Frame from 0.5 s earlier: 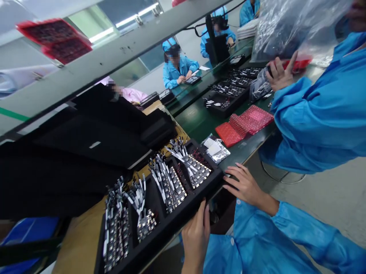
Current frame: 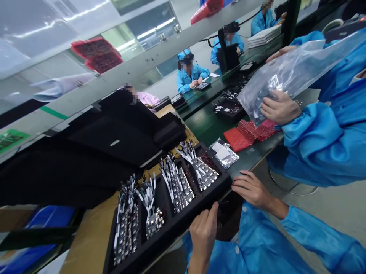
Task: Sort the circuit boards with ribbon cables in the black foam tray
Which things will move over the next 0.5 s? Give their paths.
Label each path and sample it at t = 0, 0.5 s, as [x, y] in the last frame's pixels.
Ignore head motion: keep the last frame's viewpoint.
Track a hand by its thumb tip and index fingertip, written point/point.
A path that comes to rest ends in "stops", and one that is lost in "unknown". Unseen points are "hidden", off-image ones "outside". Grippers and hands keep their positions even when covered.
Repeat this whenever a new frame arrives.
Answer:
right hand: [237, 188]/[231, 190] [248, 194]/[241, 194]

